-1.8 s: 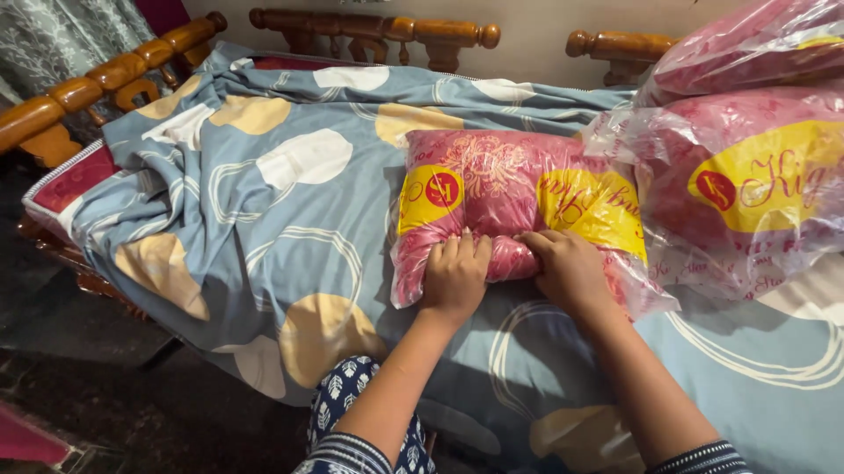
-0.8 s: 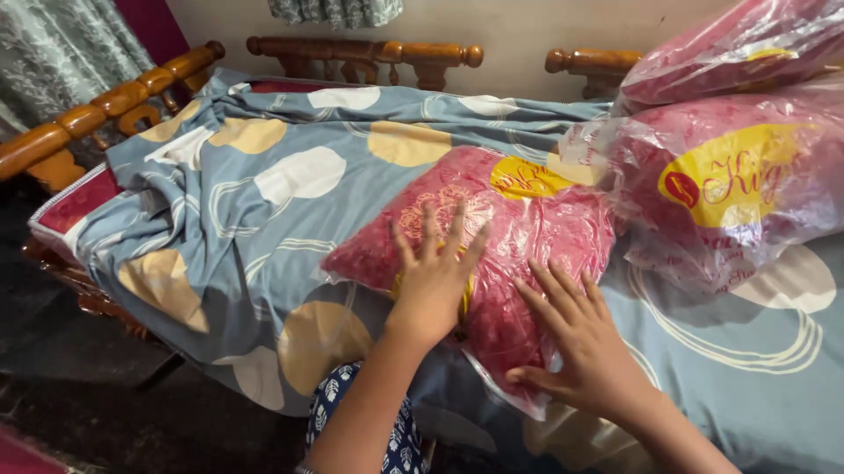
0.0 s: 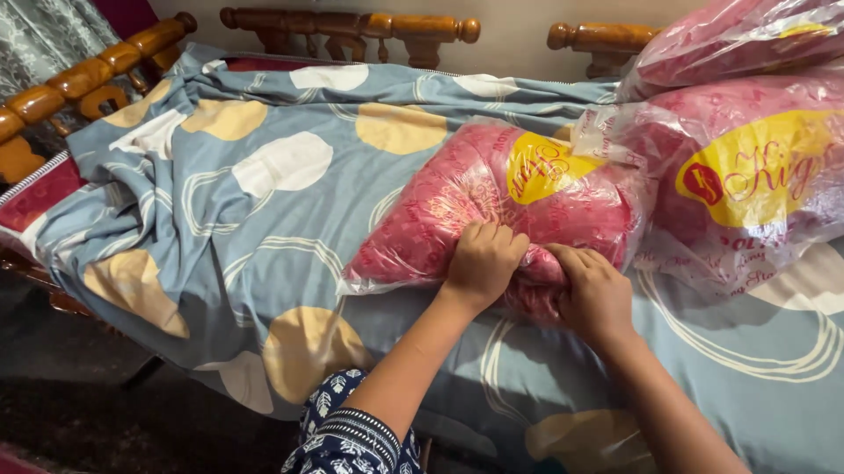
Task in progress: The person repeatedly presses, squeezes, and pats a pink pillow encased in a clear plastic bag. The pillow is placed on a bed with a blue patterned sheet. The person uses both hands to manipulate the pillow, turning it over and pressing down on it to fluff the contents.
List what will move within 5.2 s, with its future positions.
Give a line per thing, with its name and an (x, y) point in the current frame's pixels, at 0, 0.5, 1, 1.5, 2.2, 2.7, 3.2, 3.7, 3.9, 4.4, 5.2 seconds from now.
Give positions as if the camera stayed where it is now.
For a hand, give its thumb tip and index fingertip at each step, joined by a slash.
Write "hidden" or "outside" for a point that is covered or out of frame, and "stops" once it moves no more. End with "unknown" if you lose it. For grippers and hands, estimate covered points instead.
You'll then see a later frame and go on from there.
small square pink pillow in clear plastic bag: (508, 215) (497, 229) (538, 256) (548, 247) (549, 237) (556, 243) (569, 236) (559, 239) (560, 244) (561, 252) (531, 245)
left hand: (516, 246)/(513, 251) (500, 296)/(512, 235) (497, 332)/(509, 241) (489, 267)/(498, 252) (524, 294)/(524, 229) (504, 342)/(509, 242) (500, 268)/(511, 242) (501, 311)/(511, 239) (498, 350)/(511, 246) (510, 283)/(500, 216) (540, 287)/(511, 245)
right hand: (563, 284)/(550, 247) (563, 317)/(557, 261) (611, 370)/(620, 264) (544, 310)/(568, 229) (582, 275)/(575, 242) (603, 322)/(613, 250) (596, 317)/(602, 252) (601, 320)/(598, 258) (605, 326)/(597, 260) (533, 320)/(545, 264) (627, 323)/(646, 272)

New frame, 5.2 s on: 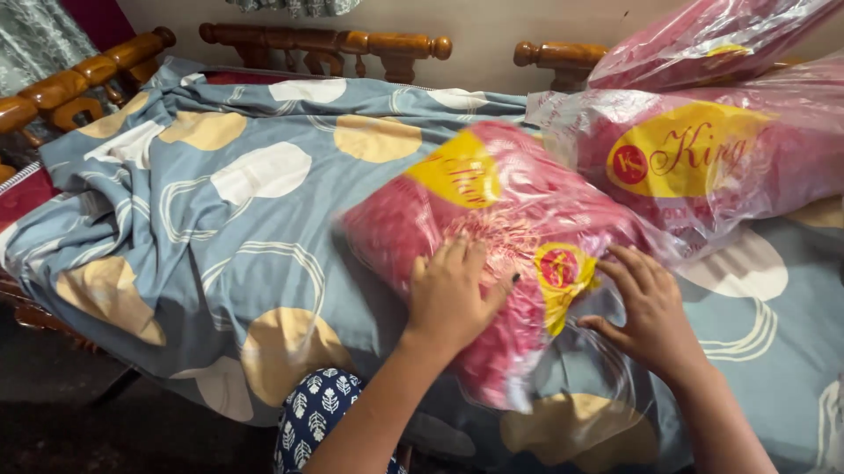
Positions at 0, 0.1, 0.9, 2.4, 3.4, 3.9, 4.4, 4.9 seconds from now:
small square pink pillow in clear plastic bag: (501, 244) (476, 249) (518, 267) (507, 279) (519, 274) (529, 283) (530, 281) (519, 280)
left hand: (510, 281)/(483, 244) (501, 278)/(479, 246) (504, 292)/(455, 263) (393, 249)/(385, 250) (481, 294)/(477, 249) (478, 303)/(482, 248) (491, 283)/(475, 219) (508, 277)/(483, 217)
right hand: (590, 314)/(604, 266) (592, 305)/(597, 267) (656, 287)/(662, 251) (521, 222)/(535, 187) (475, 192)/(476, 158) (529, 241)/(541, 190) (511, 324)/(524, 263) (581, 323)/(607, 240)

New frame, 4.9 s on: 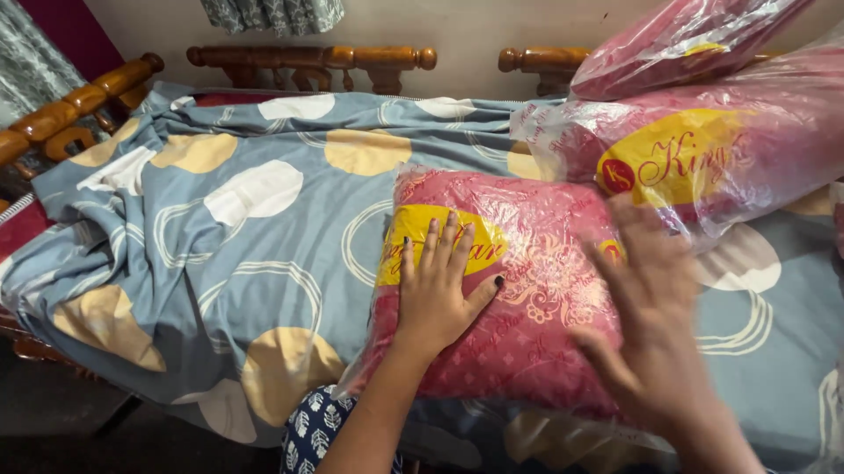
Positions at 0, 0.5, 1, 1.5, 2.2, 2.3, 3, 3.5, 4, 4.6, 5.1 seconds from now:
small square pink pillow in clear plastic bag: (504, 286) (506, 285) (514, 292) (515, 289) (512, 287) (510, 284) (509, 280) (496, 258) (498, 281) stops
left hand: (495, 282)/(466, 224) (496, 283)/(468, 224) (492, 281)/(468, 228) (494, 286)/(482, 237) (510, 295)/(493, 244) (509, 291)/(491, 240) (399, 253)/(393, 272) (366, 257)/(358, 227) (383, 243)/(376, 211) (460, 273)/(446, 228) (466, 279)/(447, 232)
right hand: (564, 327)/(585, 243) (526, 296)/(544, 237) (504, 326)/(517, 264) (508, 324)/(519, 267) (534, 298)/(568, 238) (522, 303)/(545, 250) (624, 277)/(594, 286) (635, 276)/(623, 242) (617, 302)/(655, 246) (522, 328)/(526, 269) (484, 345)/(499, 275)

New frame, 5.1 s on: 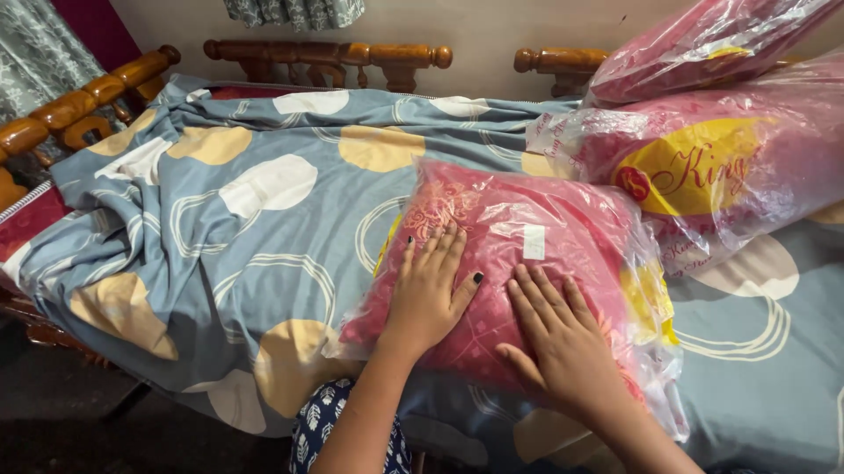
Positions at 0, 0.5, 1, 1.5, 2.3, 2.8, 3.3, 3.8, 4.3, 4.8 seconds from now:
small square pink pillow in clear plastic bag: (509, 279) (507, 278) (505, 272) (506, 273) (508, 275) (499, 271) (491, 276) (486, 291) stops
left hand: (478, 278)/(460, 231) (507, 322)/(505, 283) (511, 291)/(506, 277) (507, 268)/(494, 276) (506, 271)/(494, 282) (505, 293)/(506, 265) (452, 272)/(461, 249) (505, 299)/(511, 254) (511, 297)/(505, 268) (508, 287)/(504, 268)
right hand: (496, 344)/(512, 275) (506, 355)/(521, 291) (503, 332)/(518, 284) (507, 315)/(508, 274) (503, 320)/(511, 279) (533, 322)/(522, 282) (563, 312)/(566, 304) (533, 317)/(542, 255) (522, 318)/(526, 277) (522, 306)/(521, 274)

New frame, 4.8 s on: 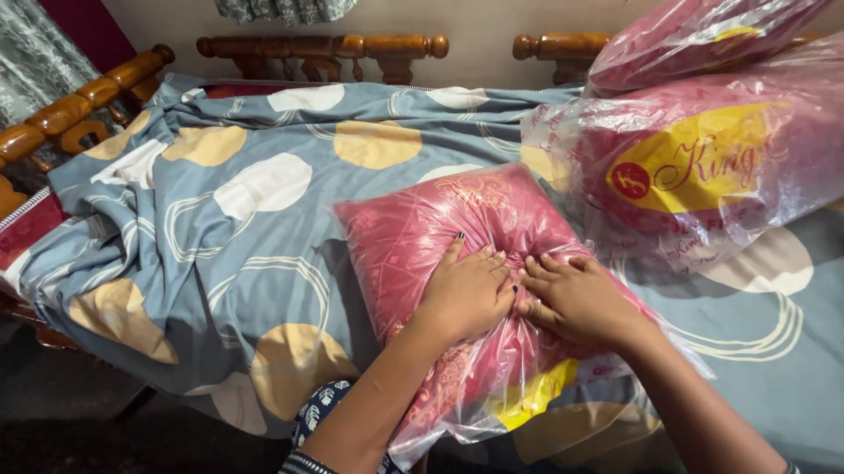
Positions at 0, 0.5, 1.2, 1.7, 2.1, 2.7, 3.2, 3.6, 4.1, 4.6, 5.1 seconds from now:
small square pink pillow in clear plastic bag: (491, 292) (489, 296) (499, 280) (513, 286) (503, 288) (500, 289) (507, 283) (514, 260) (508, 251) stops
left hand: (507, 287)/(503, 267) (510, 298)/(512, 259) (375, 247)/(343, 215) (423, 258)/(382, 203) (473, 287)/(456, 234) (496, 402)/(495, 307) (485, 358)/(500, 293) (495, 314)/(489, 274) (494, 292)/(487, 255) (491, 300)/(489, 262) (491, 300)/(488, 268)
right hand: (523, 307)/(521, 272) (545, 320)/(544, 268) (507, 393)/(502, 336) (571, 317)/(601, 304) (531, 356)/(547, 297) (492, 410)/(513, 309) (521, 374)/(511, 301) (522, 323)/(502, 266) (537, 293)/(507, 257) (530, 300)/(506, 269) (530, 304)/(510, 275)

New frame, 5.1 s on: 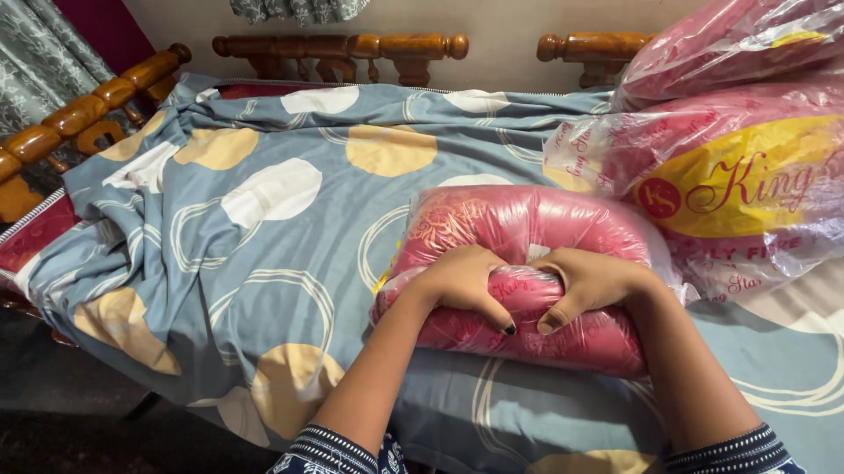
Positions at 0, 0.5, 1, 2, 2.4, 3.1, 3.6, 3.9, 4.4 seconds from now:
small square pink pillow in clear plastic bag: (524, 276) (521, 278) (522, 282) (514, 307) (501, 321) (484, 292) (479, 285) (473, 274) (477, 264)
left hand: (504, 327)/(502, 290) (502, 327)/(502, 294) (507, 340)/(520, 282) (475, 414)/(471, 333) (503, 468)/(505, 366) (538, 449)/(505, 329) (494, 420)/(500, 331) (479, 334)/(481, 285) (471, 302)/(487, 272)
right hand: (546, 335)/(524, 300) (543, 334)/(522, 305) (546, 347)/(524, 289) (607, 369)/(615, 345) (592, 388)/(581, 340) (546, 433)/(533, 341) (529, 381)/(508, 316) (523, 341)/(501, 293) (514, 326)/(497, 279)

